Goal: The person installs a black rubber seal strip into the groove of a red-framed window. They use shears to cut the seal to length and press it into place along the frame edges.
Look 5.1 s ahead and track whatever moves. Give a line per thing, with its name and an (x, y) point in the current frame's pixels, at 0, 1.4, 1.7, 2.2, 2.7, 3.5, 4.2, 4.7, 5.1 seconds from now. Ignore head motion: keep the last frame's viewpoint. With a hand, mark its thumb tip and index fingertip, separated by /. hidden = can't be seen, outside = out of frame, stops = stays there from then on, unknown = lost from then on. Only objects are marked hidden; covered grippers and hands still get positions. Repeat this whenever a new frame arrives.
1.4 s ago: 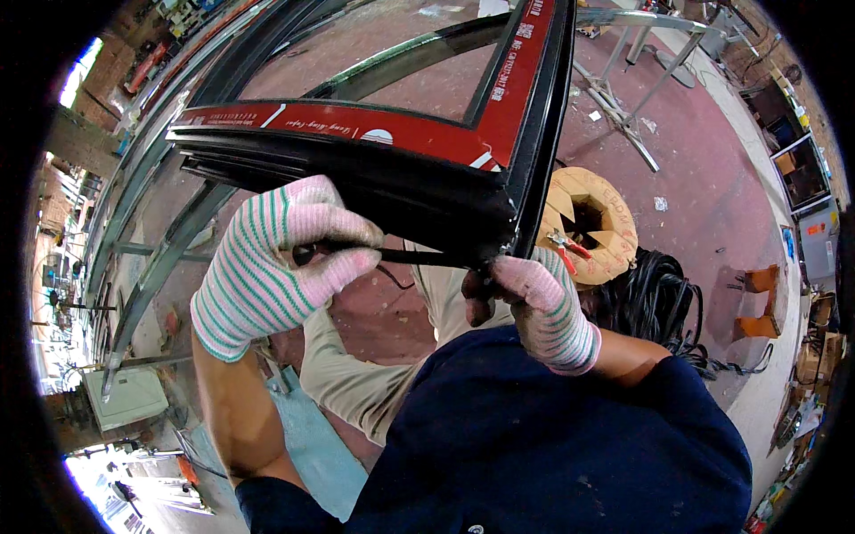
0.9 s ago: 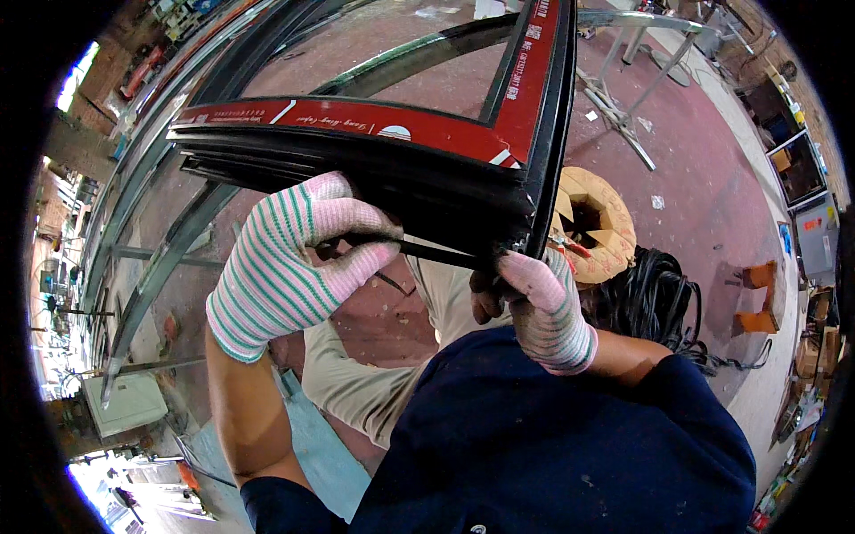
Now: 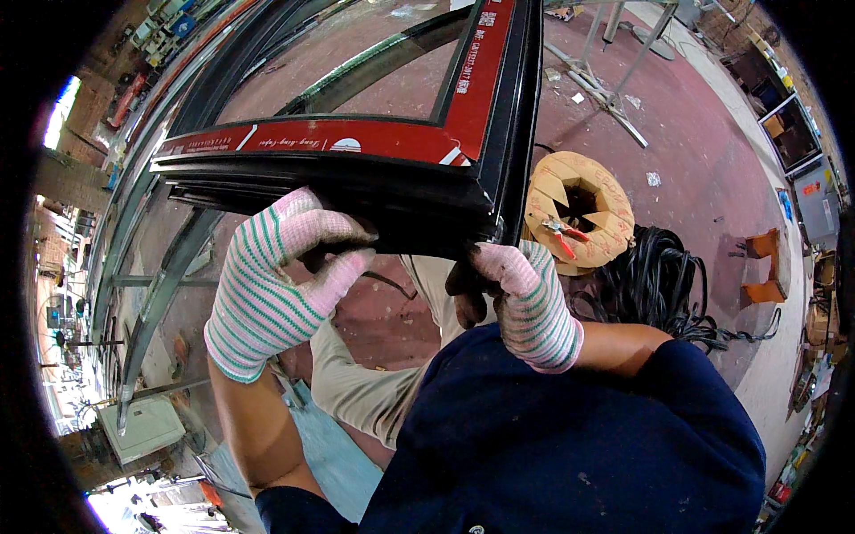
black window frame with red tape: (341, 160) (352, 133) (316, 169) stops
black rubber seal strip: (414, 248) (389, 186) (399, 213) (401, 219) (425, 248) (432, 214) (424, 201) (446, 190) (457, 196)
black metal shears: hidden hidden hidden hidden hidden hidden hidden (530, 265) (527, 233)
left hand: (355, 259)/(346, 244) (217, 195)/(213, 115) (215, 279)/(189, 188) (221, 307)/(192, 232) (401, 286)/(375, 253) (399, 247)/(392, 229) (391, 225)/(389, 196) (429, 213)/(415, 172) (437, 208)/(428, 177)
right hand: (480, 243)/(456, 271) (534, 210)/(496, 224) (547, 176)/(507, 192) (504, 115)/(475, 125) (492, 148)/(476, 171) (362, 219)/(362, 205) (371, 221)/(375, 205) (506, 272)/(513, 261) (530, 272)/(526, 269)

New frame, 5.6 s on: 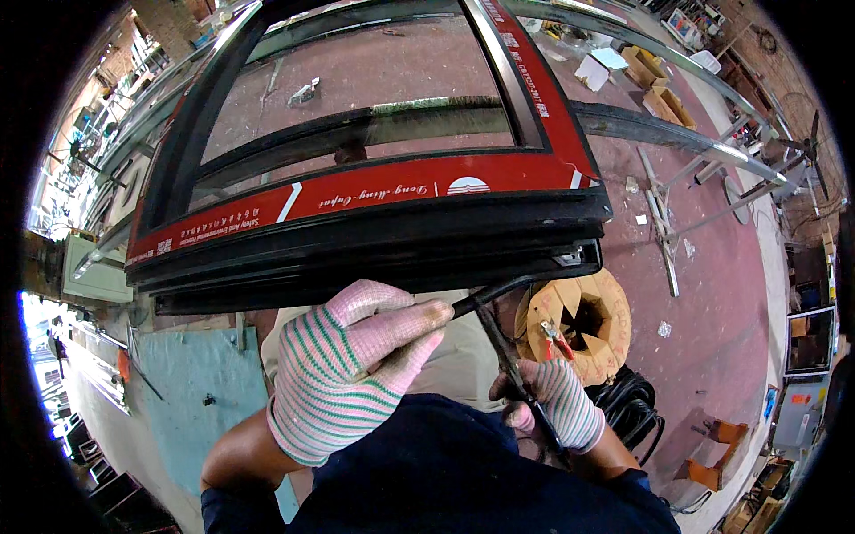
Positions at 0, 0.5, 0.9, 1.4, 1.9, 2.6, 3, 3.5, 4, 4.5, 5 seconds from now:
black rubber seal strip: (468, 304) (465, 308) (416, 343) (364, 337) (494, 244) stops
black metal shears: (514, 370) (511, 370) (477, 373) (426, 278) (394, 216) hidden hidden hidden hidden hidden (395, 230)
left hand: (432, 339)/(439, 310) (435, 341)/(442, 313) (400, 357)/(403, 332) (355, 320)/(346, 311) (326, 272)/(322, 257) (441, 321)/(446, 270) (454, 278)/(460, 241) (446, 274)/(451, 248) (373, 331)/(387, 341) (336, 352)/(326, 335) (256, 368)/(236, 354)
right hand: (497, 417)/(503, 395) (489, 421)/(503, 397) (460, 393)/(478, 377) (434, 258)/(428, 248) (412, 244)/(408, 236) (497, 299)/(477, 307) (498, 272)/(480, 270) (503, 264)/(484, 257) (547, 252)/(513, 255) (485, 302)/(482, 306) (481, 421)/(482, 425)

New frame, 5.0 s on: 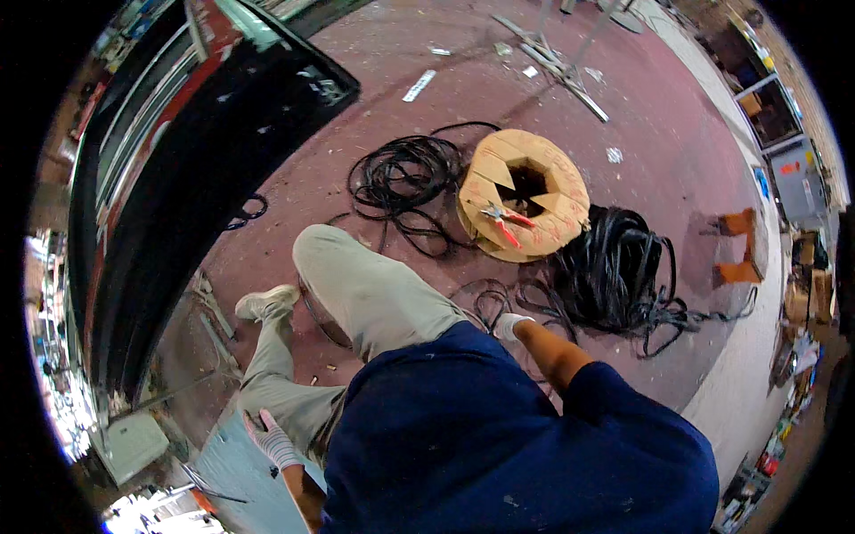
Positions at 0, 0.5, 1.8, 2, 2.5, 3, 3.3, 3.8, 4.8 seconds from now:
black rubber seal strip: (541, 304) (541, 304) (528, 281) (542, 271) (509, 305) (491, 347) (528, 354) (542, 329) (473, 292)
left hand: (257, 407)/(238, 407) (275, 348)/(259, 334) (307, 301)/(290, 291) (461, 263)/(466, 271) (425, 217)/(443, 224) (352, 214)/(378, 215) (397, 223)/(415, 231) (483, 230)/(502, 231) (288, 271)/(309, 255)
right hand: (492, 335)/(496, 337) (513, 364)/(512, 360) (549, 293)/(542, 279) (550, 321)/(545, 293) (552, 348)/(556, 325) (612, 422)/(614, 417) (682, 397)/(687, 390) (739, 335)/(733, 325) (604, 279)/(609, 252)

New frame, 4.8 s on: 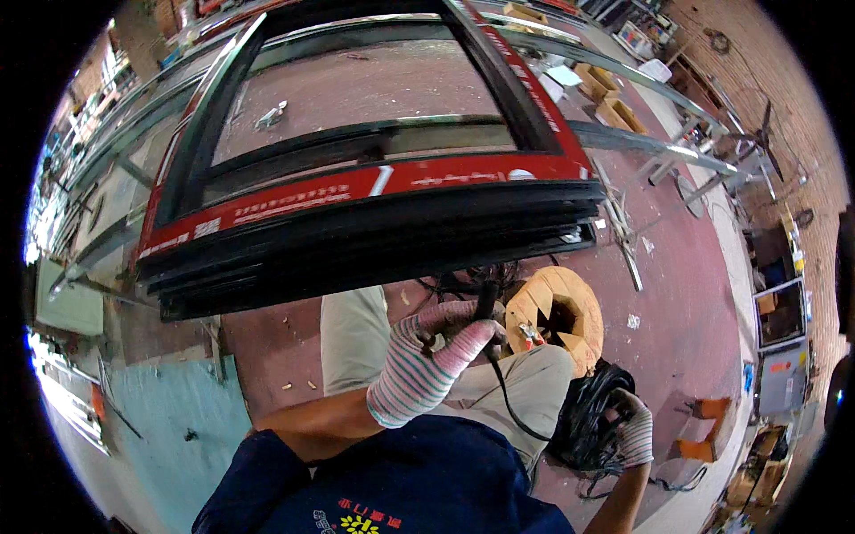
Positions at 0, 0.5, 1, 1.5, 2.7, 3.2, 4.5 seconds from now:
black rubber seal strip: (505, 387) (524, 305) (453, 356) (417, 338) (409, 357) (346, 370) (311, 381)
left hand: (486, 324)/(493, 318) (392, 328)/(396, 316) (346, 337)/(334, 316) (395, 327)/(384, 310) (407, 349)/(411, 349) (356, 378)/(361, 376) (307, 397)/(315, 388)
right hand: (608, 411)/(618, 393) (659, 311)/(667, 298) (572, 323)/(575, 304) (563, 339)/(563, 323) (422, 212)/(418, 199) (396, 215)/(391, 193) (429, 416)/(437, 414)

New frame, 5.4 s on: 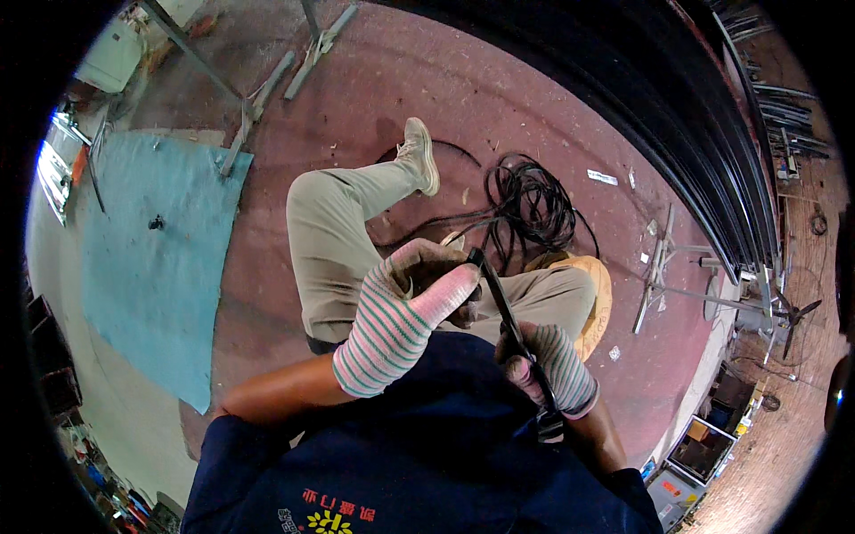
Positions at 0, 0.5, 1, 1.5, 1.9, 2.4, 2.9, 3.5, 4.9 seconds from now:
black metal shears: (521, 344) (516, 347) (515, 347) (516, 349) (517, 351) (516, 353) (538, 323) (529, 331) (518, 339)
black rubber seal strip: (469, 258) (460, 262) (457, 264) (461, 266) (461, 267) (461, 272) (462, 255) (515, 249) (489, 265)
left hand: (468, 272)/(462, 265) (457, 274)/(455, 275) (453, 275)/(451, 278) (459, 278)/(456, 282) (459, 281)/(456, 282) (459, 285)/(456, 285) (456, 272)/(456, 261) (508, 274)/(500, 266) (485, 277)/(477, 272)
right hand: (500, 362)/(507, 357) (493, 360)/(507, 360) (497, 360)/(507, 363) (496, 369)/(505, 364) (499, 370)/(508, 358) (486, 379)/(505, 373) (505, 334)/(502, 339) (502, 356)/(506, 342) (503, 374)/(511, 366)

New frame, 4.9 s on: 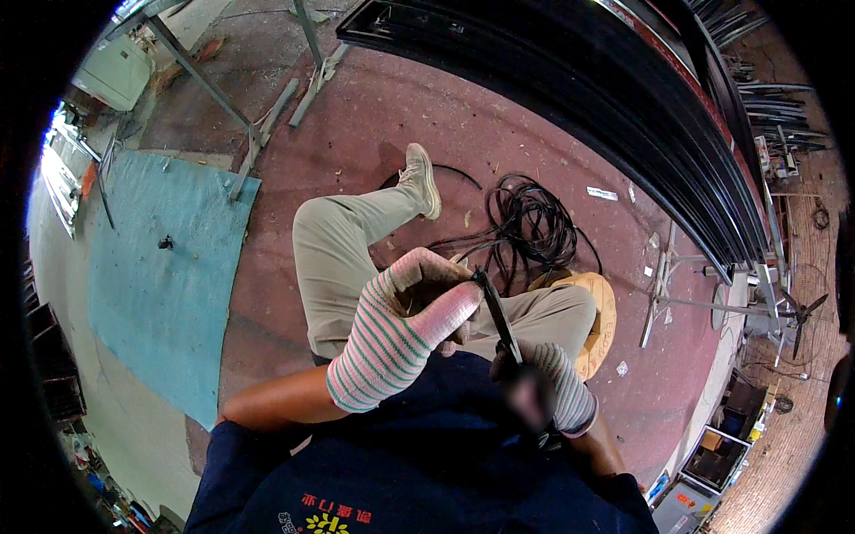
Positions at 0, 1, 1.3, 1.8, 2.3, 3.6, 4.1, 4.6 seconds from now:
right hand: (497, 384)/(506, 376) (500, 371)/(485, 379) (493, 375)/(485, 376) (487, 380)/(486, 373) (485, 379)/(485, 369) (508, 366)/(478, 369) (489, 388)/(480, 382) (495, 381)/(483, 382)

